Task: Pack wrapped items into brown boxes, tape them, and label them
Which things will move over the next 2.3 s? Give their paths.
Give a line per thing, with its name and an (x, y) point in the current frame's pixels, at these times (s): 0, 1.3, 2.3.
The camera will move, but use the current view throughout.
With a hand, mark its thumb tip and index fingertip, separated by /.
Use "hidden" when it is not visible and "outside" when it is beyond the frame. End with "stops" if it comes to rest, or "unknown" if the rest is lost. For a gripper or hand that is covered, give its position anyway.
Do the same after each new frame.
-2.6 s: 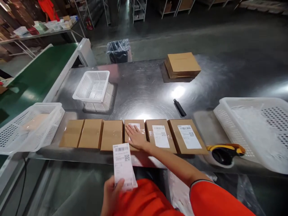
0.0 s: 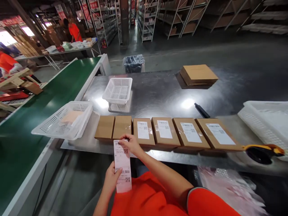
white shipping label: (122, 154) (122, 128) (120, 125)
white shipping label: (124, 179) (113, 156) (106, 162)
left hand: (122, 167)/(120, 159) (113, 159)/(115, 165) (103, 166)/(99, 156)
right hand: (118, 141)/(119, 140) (118, 126)/(121, 118) (101, 155)/(105, 154)

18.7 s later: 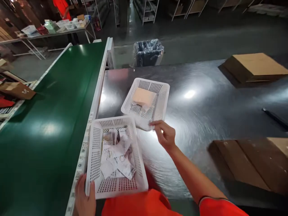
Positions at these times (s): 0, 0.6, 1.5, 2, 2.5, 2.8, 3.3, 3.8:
white barcode order slip: (112, 163) (102, 172) (109, 175) (117, 165) (117, 164) (113, 166) stops
small clear plastic packet: (127, 168) (127, 168) (124, 151) (130, 164) (128, 168) (126, 171) hidden hidden
left hand: (94, 175)/(91, 171) (96, 187)/(96, 182) (105, 172)/(107, 167) (110, 156)/(103, 149) (114, 165)/(115, 162) (115, 165)/(105, 155) (100, 158)/(99, 157) (104, 167)/(98, 160)
right hand: (154, 125)/(151, 128) (115, 152)/(112, 146) (116, 165)/(115, 162) (126, 151)/(125, 151) unknown

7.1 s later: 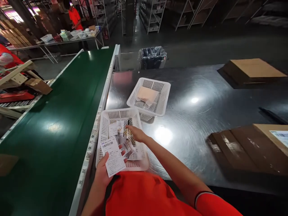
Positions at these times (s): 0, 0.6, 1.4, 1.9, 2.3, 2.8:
white barcode order slip: (113, 156) (112, 160) (123, 167) (126, 170) stops
small clear plastic packet: (126, 148) (116, 160) (126, 163) (125, 165) (126, 164) (127, 163)
black and white pen: hidden (130, 142) (140, 151) (137, 158) (139, 157) (139, 156)
left hand: (108, 150)/(113, 143) (103, 153)/(112, 147) (119, 154)/(124, 151) (120, 158)/(126, 151) stops
right hand: (134, 135)/(126, 127) (131, 138)/(120, 136) (125, 149)/(130, 156) (123, 153)/(133, 162) (125, 152)/(135, 162) (125, 152)/(135, 161)

